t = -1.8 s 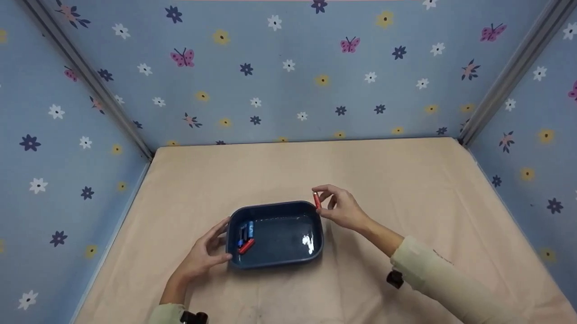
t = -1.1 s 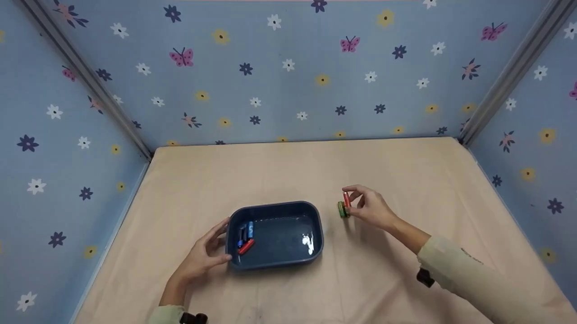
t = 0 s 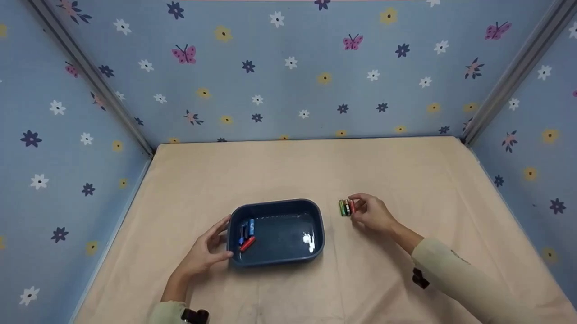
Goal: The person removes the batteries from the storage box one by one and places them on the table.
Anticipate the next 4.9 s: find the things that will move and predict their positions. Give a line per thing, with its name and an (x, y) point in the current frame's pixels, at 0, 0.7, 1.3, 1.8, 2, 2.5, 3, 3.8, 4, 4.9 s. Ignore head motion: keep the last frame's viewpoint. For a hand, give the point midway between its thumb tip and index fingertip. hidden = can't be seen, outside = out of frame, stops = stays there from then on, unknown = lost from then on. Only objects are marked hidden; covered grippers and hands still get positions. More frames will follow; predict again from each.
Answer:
right hand: (344, 204) (343, 203) (341, 203) (340, 195) (339, 191) (327, 195) (306, 196) (274, 199) (264, 199) (250, 212)

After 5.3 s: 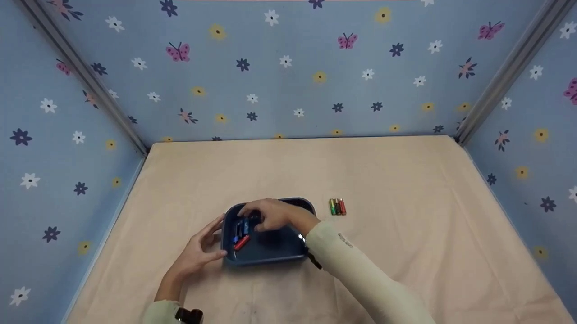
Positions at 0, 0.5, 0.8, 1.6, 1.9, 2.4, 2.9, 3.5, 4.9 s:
light blue battery: (246, 227) (247, 227) (250, 227) (256, 230) (260, 231) (262, 233) (267, 236) (269, 239) (272, 213)
right hand: (241, 218) (241, 222) (245, 224) (249, 230) (254, 229) (254, 230) (261, 233) (263, 237) (263, 210)

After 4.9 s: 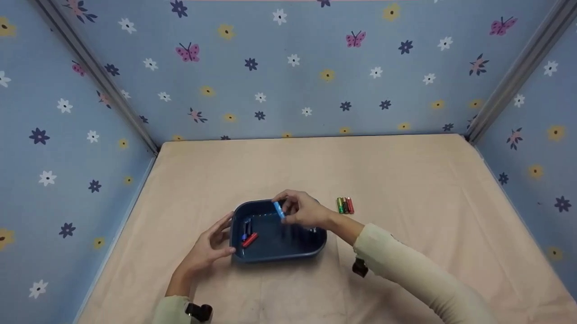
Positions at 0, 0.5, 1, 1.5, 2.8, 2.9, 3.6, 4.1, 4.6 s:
light blue battery: (279, 211) (298, 202) (322, 193) (347, 190) (355, 204) stops
right hand: (271, 208) (290, 199) (314, 190) (338, 186) (347, 200) (346, 201) (345, 201) (348, 196) (346, 187)

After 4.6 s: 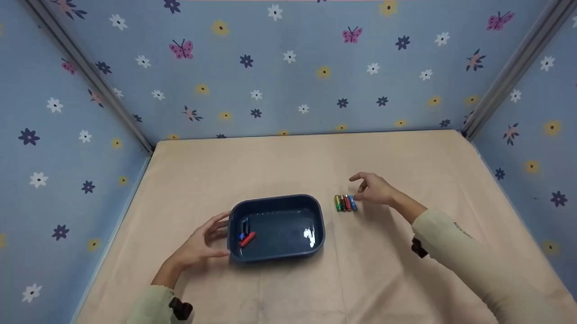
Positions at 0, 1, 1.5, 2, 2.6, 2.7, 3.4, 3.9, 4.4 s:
right hand: (344, 185) (314, 184) (294, 187) (268, 194) (247, 213) (247, 215) (245, 225) stops

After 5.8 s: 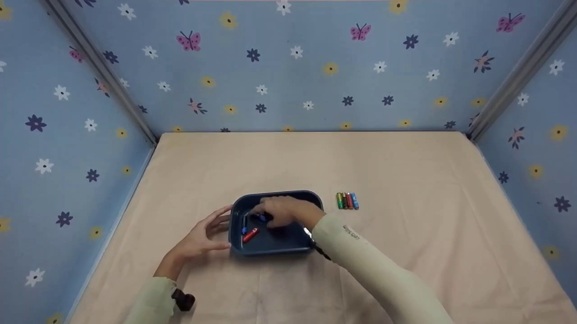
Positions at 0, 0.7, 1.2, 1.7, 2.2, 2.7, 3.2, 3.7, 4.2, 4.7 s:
dark blue and black battery: (259, 217) (263, 220) (265, 221) (268, 224) (274, 226) (277, 226) (275, 206) (284, 200) (303, 193) (325, 190)
right hand: (252, 216) (256, 218) (257, 220) (262, 222) (269, 225) (271, 223) (268, 205) (276, 198) (295, 191) (316, 188)

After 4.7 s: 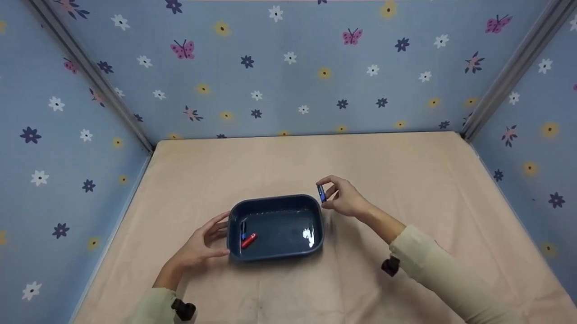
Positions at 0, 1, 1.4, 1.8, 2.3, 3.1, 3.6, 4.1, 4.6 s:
dark blue and black battery: (322, 193) (356, 198) (357, 201) stops
right hand: (313, 192) (347, 196) (348, 199) (347, 199) (346, 199) (336, 186) (310, 189) (284, 196) (260, 210)

